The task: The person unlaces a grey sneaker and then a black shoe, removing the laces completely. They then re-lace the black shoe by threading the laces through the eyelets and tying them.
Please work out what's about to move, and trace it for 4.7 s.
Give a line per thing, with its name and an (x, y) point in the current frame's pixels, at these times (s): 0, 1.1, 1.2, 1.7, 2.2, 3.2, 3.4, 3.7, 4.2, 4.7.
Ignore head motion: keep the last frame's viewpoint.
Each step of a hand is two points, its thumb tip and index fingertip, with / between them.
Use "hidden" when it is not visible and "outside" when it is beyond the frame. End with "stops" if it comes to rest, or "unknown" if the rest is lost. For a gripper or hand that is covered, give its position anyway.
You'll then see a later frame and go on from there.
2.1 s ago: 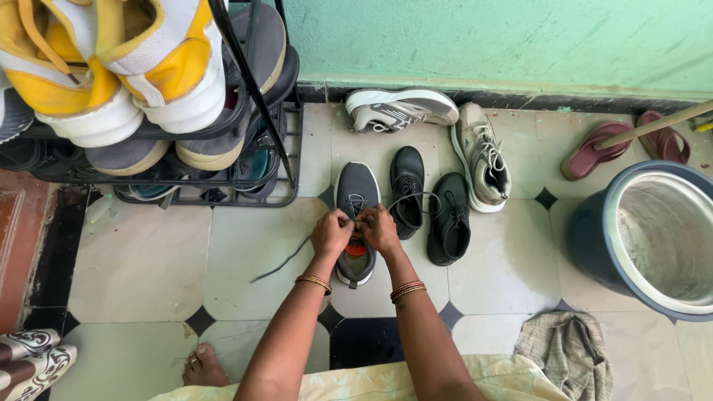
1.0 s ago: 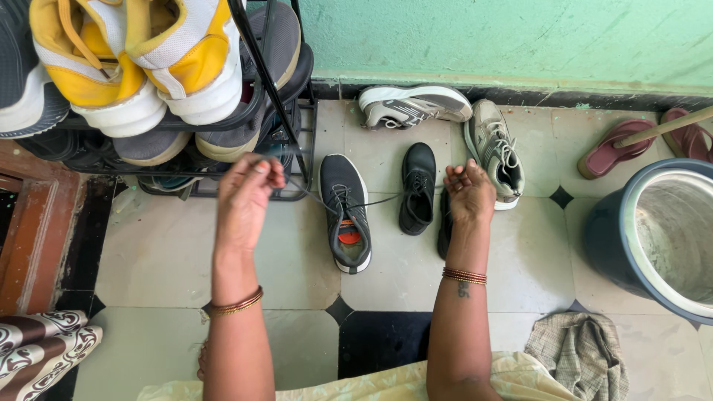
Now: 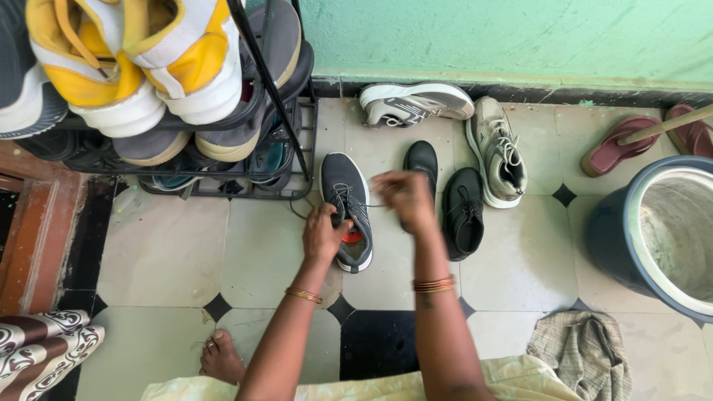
left hand: (344, 219)/(333, 210) (337, 224)/(334, 215) (337, 225)/(334, 215) (337, 223)/(335, 215) (335, 221)/(334, 215) (244, 170)/(249, 174) (269, 191)/(272, 192) (295, 264)/(293, 267) (326, 209)/(314, 219) (303, 199)/(310, 199)
right hand: (382, 189)/(373, 183) (348, 221)/(349, 217) (349, 221)/(350, 218) (354, 225)/(348, 217) (355, 224)/(354, 223) (339, 234)/(350, 235) (338, 230)/(350, 231) (359, 228)/(363, 211) (368, 226)/(364, 210) (366, 228)/(361, 210)

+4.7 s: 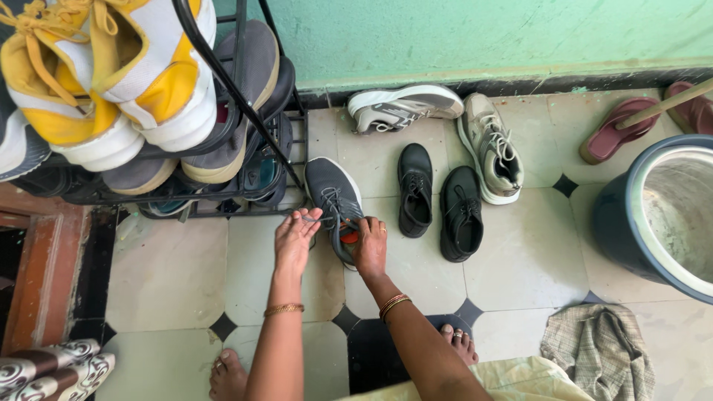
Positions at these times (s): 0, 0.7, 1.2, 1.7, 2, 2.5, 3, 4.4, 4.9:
left hand: (297, 214)/(305, 214) (314, 193)/(320, 190) (293, 213)/(283, 195) (342, 208)/(345, 205) (340, 217)/(345, 213) (349, 213)/(351, 213) (349, 234)/(345, 229) (308, 220)/(309, 215) (316, 225)/(333, 239)
right hand: (363, 238)/(357, 220) (358, 241)/(356, 221) (360, 239)/(357, 220) (358, 240)/(358, 219) (358, 240)/(358, 219) (357, 239)/(359, 222) (356, 237)/(354, 216) (353, 238)/(349, 211) (383, 172)/(379, 175)

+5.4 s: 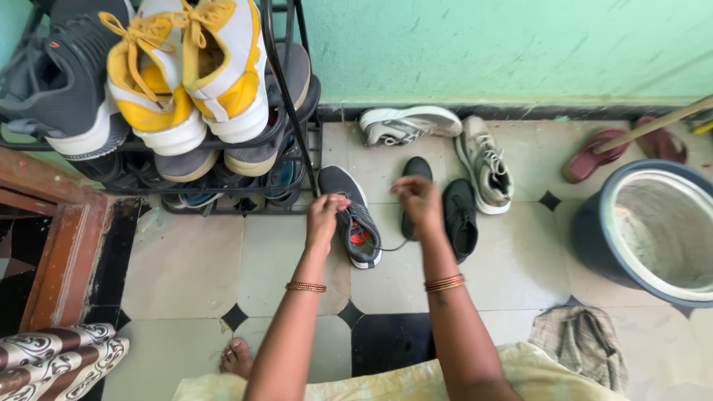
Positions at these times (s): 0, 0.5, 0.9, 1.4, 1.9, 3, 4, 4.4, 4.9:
grey sneaker with white sole and orange insole: (351, 216) (342, 232) (347, 233) (349, 229) (349, 225) (352, 219) (355, 228) (354, 225) (358, 222)
left hand: (336, 197)/(343, 200) (352, 225)/(347, 224) (346, 212)/(337, 213) (352, 211)/(345, 210) (349, 210)/(352, 215) (219, 249)/(216, 251) (349, 227)/(349, 236) (342, 228)/(343, 233) (363, 222)/(360, 217)
right hand: (399, 191)/(395, 187) (355, 224)/(362, 219) (360, 221)/(364, 214) (353, 216)/(357, 211) (369, 213)/(356, 212) (460, 202)/(458, 204) (379, 225)/(381, 233) (384, 221)/(382, 221) (366, 232)/(366, 232)

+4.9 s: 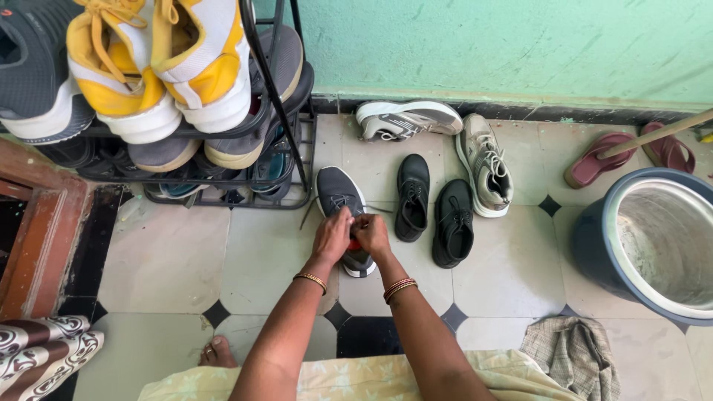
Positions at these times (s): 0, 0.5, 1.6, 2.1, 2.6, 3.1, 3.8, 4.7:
left hand: (350, 216)/(347, 212) (348, 222)/(348, 222) (337, 235)/(346, 225) (346, 235)/(348, 232) (344, 235)/(345, 230) (345, 228)/(342, 225) (355, 225)/(353, 220) (357, 227)/(357, 222)
right hand: (354, 227)/(354, 227) (359, 220)/(361, 216) (410, 200)/(416, 201) (361, 243)/(360, 232) (380, 226)/(378, 225) (357, 243)/(363, 233) (382, 198)/(377, 200) (372, 224)/(366, 218)

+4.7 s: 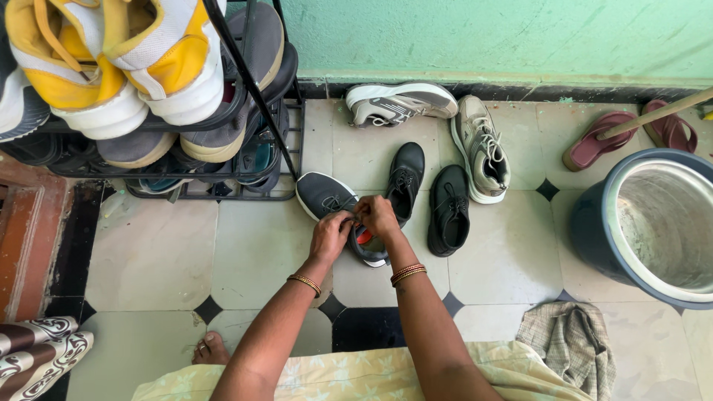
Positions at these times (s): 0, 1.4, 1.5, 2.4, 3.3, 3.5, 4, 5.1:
left hand: (350, 220)/(350, 214) (348, 221)/(349, 217) (349, 221)/(349, 217) (351, 223)/(353, 220) (313, 198)/(313, 213) (276, 181)/(285, 192) (337, 207)/(330, 207) (347, 222)/(352, 214)
right hand: (366, 216)/(359, 209) (363, 228)/(370, 224) (358, 237)/(368, 228) (378, 201)/(379, 198) (362, 224)/(355, 217) stops

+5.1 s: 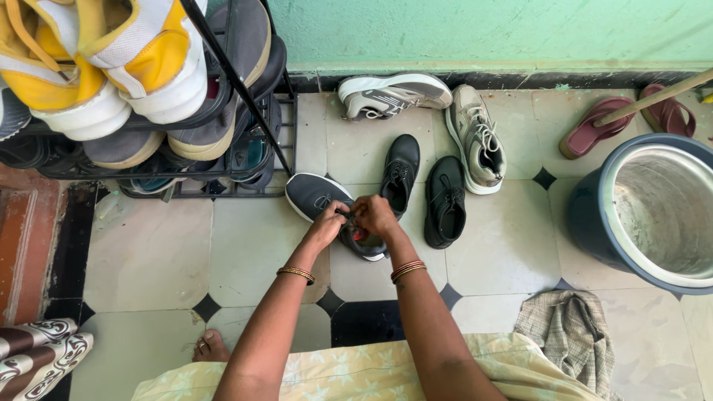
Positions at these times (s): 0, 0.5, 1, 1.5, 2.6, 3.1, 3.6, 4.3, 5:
grey sneaker with white sole and orange insole: (336, 215) (339, 215) (338, 215) (335, 214) (339, 214) (338, 214) (373, 99) outside outside
grey sneaker with white sole: (9, 108) (9, 108) (9, 108) (9, 108) (9, 108) (9, 108) (9, 108) outside outside
left hand: (342, 218)/(347, 210) (335, 208)/(333, 196) (335, 213)/(333, 229) (335, 213)/(334, 226) (336, 215)/(333, 223) (338, 227)/(328, 236) (385, 184)/(349, 119) outside outside
right hand: (357, 219)/(354, 210) (362, 233)/(367, 231) (357, 222)/(360, 218) (355, 221)/(353, 211) (369, 222)/(360, 221) (375, 236)/(381, 225) (423, 169)/(422, 162) outside outside

